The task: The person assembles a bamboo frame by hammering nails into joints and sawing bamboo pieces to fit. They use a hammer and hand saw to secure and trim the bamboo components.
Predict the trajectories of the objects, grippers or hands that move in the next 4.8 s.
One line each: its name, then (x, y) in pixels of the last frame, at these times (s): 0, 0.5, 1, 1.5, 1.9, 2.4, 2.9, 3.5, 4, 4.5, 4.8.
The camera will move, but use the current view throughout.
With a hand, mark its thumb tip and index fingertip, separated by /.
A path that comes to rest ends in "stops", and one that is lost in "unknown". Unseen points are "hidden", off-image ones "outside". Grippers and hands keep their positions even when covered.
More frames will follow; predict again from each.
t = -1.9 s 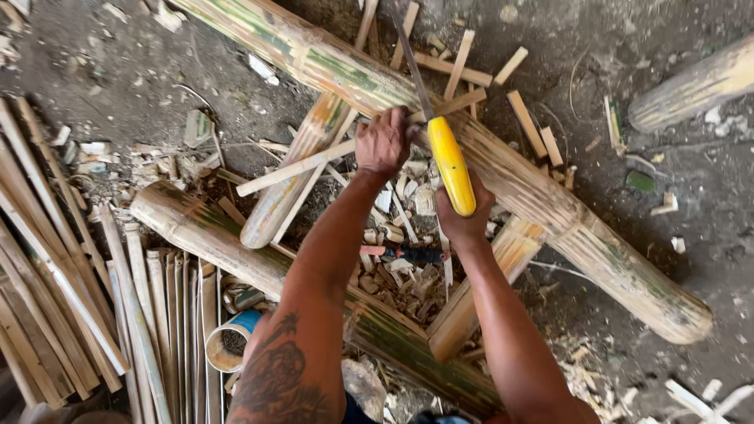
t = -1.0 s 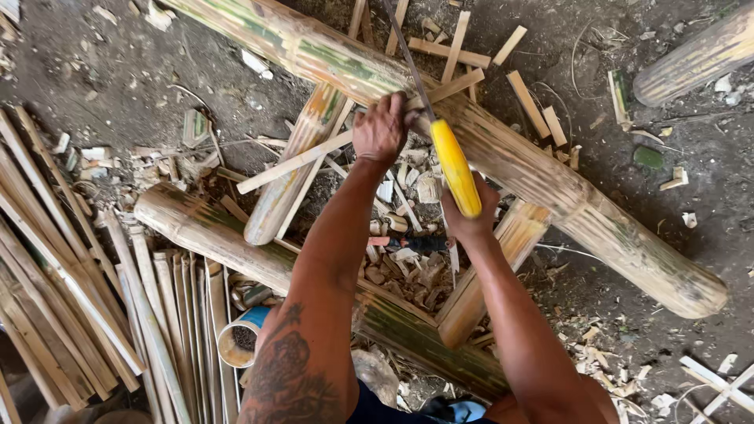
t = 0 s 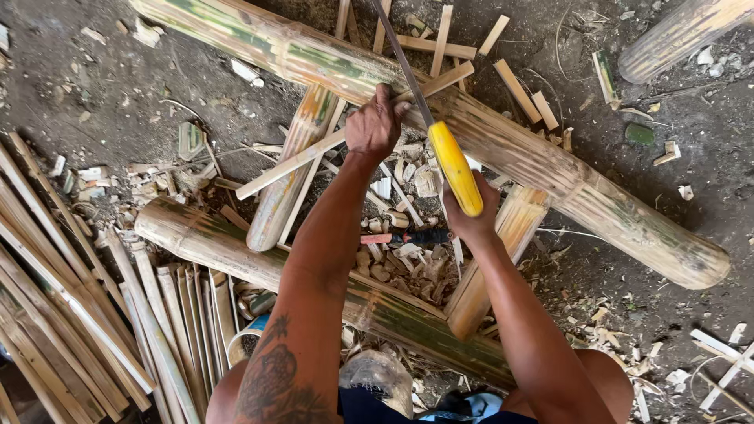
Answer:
hand saw with yellow handle: (435, 126) (450, 128) (444, 161) (458, 178) (429, 144) (428, 121) (472, 187) (462, 196) (460, 194) (433, 132) (448, 152)
thin bamboo slat: (350, 133) (328, 147) (320, 143) (318, 145) (315, 145) (314, 146) (335, 124) (329, 140) stops
left hand: (400, 92)/(389, 97) (402, 97)/(393, 98) (389, 90)/(370, 101) (379, 85)/(363, 114) (380, 89)/(364, 108) (379, 91)/(366, 105) (265, 145)/(265, 141) (398, 100)/(381, 99) (405, 103)/(384, 99) (403, 110)/(383, 105) (391, 105)/(373, 106)
right hand: (451, 188)/(454, 186) (457, 193)/(461, 185) (462, 217)/(464, 211) (488, 237)/(487, 231) (453, 204)/(454, 199) (451, 197)/(456, 185) (482, 253)/(484, 250) (476, 259)/(477, 253) (467, 247)/(472, 242) (448, 199)/(451, 197) (465, 228)/(469, 213)

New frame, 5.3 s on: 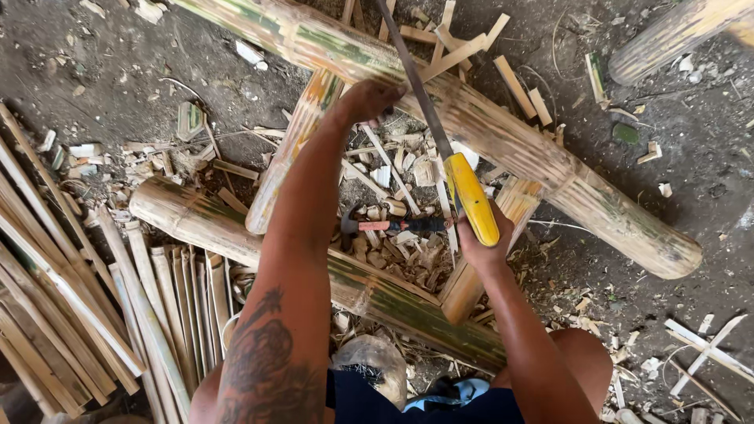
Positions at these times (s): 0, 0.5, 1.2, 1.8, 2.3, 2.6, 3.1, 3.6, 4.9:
hand saw with yellow handle: (450, 155) (468, 186) (444, 111) (451, 178) (434, 102) (527, 116) (524, 217) stops
thin bamboo slat: (406, 84) (394, 93) (405, 95) (428, 79) (440, 70) (413, 94) (376, 327) (371, 333) (371, 333)
claw hammer: (388, 225) (388, 225) (388, 225) (388, 225) (388, 225) (388, 225) (388, 225) (388, 225) (404, 302)
left hand: (400, 89)/(402, 99) (412, 86)/(394, 93) (379, 118)/(369, 122) (399, 93)/(392, 91) (399, 84)/(390, 83) (400, 127)/(387, 109) (337, 308)/(362, 297) (356, 394)/(359, 385) (326, 350)/(342, 344)
right hand: (465, 220)/(464, 215) (486, 247)/(484, 245) (454, 161)/(459, 154) (467, 235)/(468, 233) (455, 163)/(462, 153) (503, 166)/(515, 160) (465, 277)/(464, 264) (407, 290)/(404, 267) (391, 331)/(400, 321)

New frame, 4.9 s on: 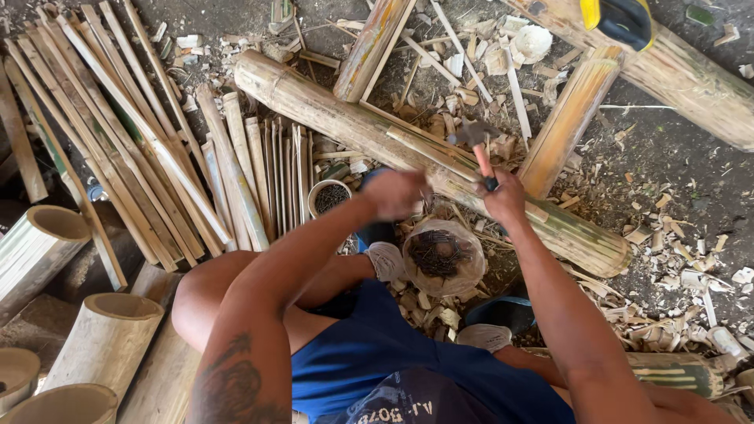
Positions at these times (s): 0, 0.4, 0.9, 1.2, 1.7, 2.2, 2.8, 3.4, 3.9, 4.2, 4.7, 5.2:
claw hammer: (484, 163) (491, 175) (500, 157) (453, 176) (429, 174) (491, 176) (473, 162) (474, 163) (475, 163) (477, 163) (472, 187) (497, 192)
left hand: (410, 199)/(426, 195) (395, 135)/(394, 133) (397, 146)/(398, 142) (398, 148)/(399, 141) (397, 150)/(397, 136) (419, 164)/(418, 161) (423, 259)/(431, 254) (429, 259)/(438, 255) (448, 148)/(450, 148) (443, 158)/(445, 154) stops
right hand: (474, 185)/(482, 176) (485, 200)/(488, 183) (487, 180)/(496, 175) (452, 192)/(458, 169) (443, 202)/(445, 192) (485, 192)/(496, 188) (474, 183)/(478, 185) (473, 185)/(480, 185) (475, 185)/(479, 182) (478, 189)/(486, 167) (477, 213)/(482, 202) (488, 202)/(501, 181)

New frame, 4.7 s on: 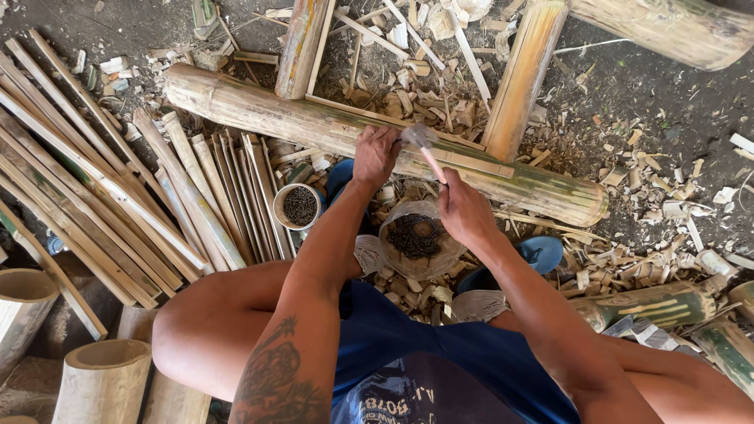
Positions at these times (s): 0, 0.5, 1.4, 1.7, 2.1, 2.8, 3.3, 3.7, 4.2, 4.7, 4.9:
thin bamboo slat: (424, 148) (424, 149) (362, 133) (362, 133) (357, 124) (356, 124) (357, 125) (357, 126) (352, 121) (371, 142) (371, 142)
claw hammer: (435, 166) (457, 168) (437, 141) (426, 134) (432, 135) (468, 160) (478, 161) (460, 167) (473, 184) (433, 139) (443, 137)
left hand: (400, 144)/(400, 137) (401, 144)/(403, 138) (407, 245)/(411, 236) (408, 241)/(424, 236) (403, 136)/(408, 131) (415, 141)/(423, 139) (422, 144)/(422, 141) (423, 146)/(423, 140) (421, 148)/(421, 143) (417, 252)/(428, 251) (401, 254)/(399, 252)
right hand: (443, 193)/(447, 180) (448, 182)/(457, 158) (438, 164)/(441, 153) (427, 157)/(431, 148) (426, 159)/(432, 149) (457, 183)/(467, 170) (475, 188)/(477, 171) (466, 196)/(472, 184) (465, 195)/(471, 179) (432, 160)/(438, 154) (442, 162)/(446, 154)

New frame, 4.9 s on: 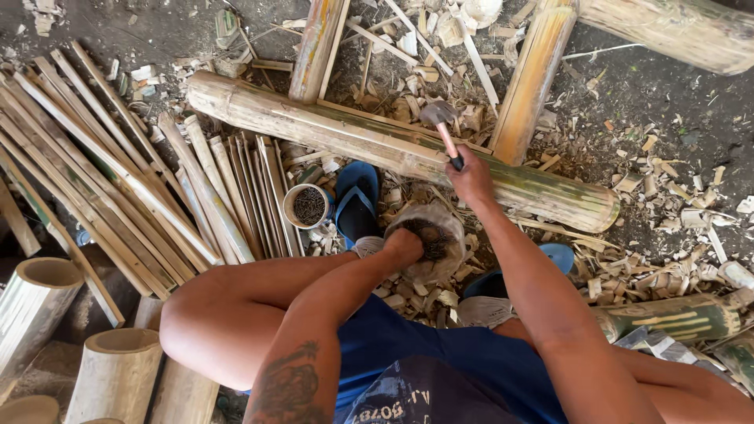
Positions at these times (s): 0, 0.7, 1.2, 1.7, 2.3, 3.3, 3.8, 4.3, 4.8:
hand saw with yellow handle: hidden hidden hidden hidden hidden (561, 7) (675, 181) (681, 194) (681, 194)
thin bamboo slat: (371, 135) (371, 135) (365, 129) (359, 124) (367, 132) (464, 61) (463, 97) outside hidden
claw hammer: (448, 140) (463, 145) (465, 149) (433, 157) (429, 160) (510, 36) (605, 202) (535, 38) outside
left hand: (406, 255)/(405, 254) (415, 241)/(425, 244) (404, 140)/(403, 140) (402, 142)/(401, 136) (398, 141)/(403, 133) (449, 126)/(464, 114) (457, 135)/(479, 130) outside outside
right hand: (447, 164)/(451, 157) (457, 168)/(461, 156) (460, 173)/(465, 160) (445, 181)/(445, 154) (440, 177)/(446, 150) (521, 58)/(522, 36) (610, 219)/(618, 201) (512, 41)/(512, 34) outside

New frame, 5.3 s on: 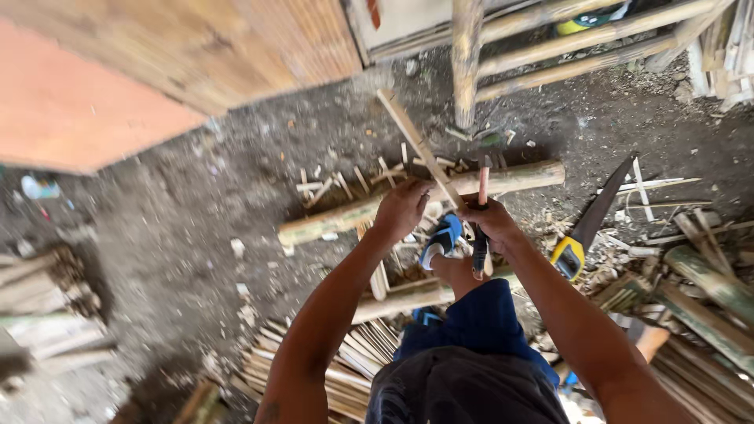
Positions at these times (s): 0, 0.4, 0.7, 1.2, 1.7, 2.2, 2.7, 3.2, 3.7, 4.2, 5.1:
thin bamboo slat: (424, 153) (461, 85) (562, 66) (566, 161) (452, 239) (409, 230) (414, 219) (416, 226) (416, 222) stops
claw hammer: (483, 198) (521, 145) (629, 175) (505, 265) (352, 283) (361, 255) (373, 253) (354, 248) (375, 251) (378, 252) (379, 242)
left hand: (427, 196)/(432, 184) (481, 135)/(503, 125) (555, 97)/(575, 114) (552, 175)/(557, 187) (434, 242)/(432, 251) (399, 233)/(397, 238) (405, 224)/(401, 227) (408, 227)/(404, 231) (410, 224)/(404, 229) (405, 226)/(403, 228) (404, 222)/(403, 221)
right hand: (458, 212)/(456, 201) (495, 155)/(495, 157) (611, 159)/(606, 162) (501, 237)/(504, 242) (366, 255)/(368, 266) (369, 247)/(368, 248) (375, 247)/(374, 255) (352, 242)/(348, 242) (371, 251)/(373, 254) (382, 261)/(378, 260) (380, 247)/(375, 247)

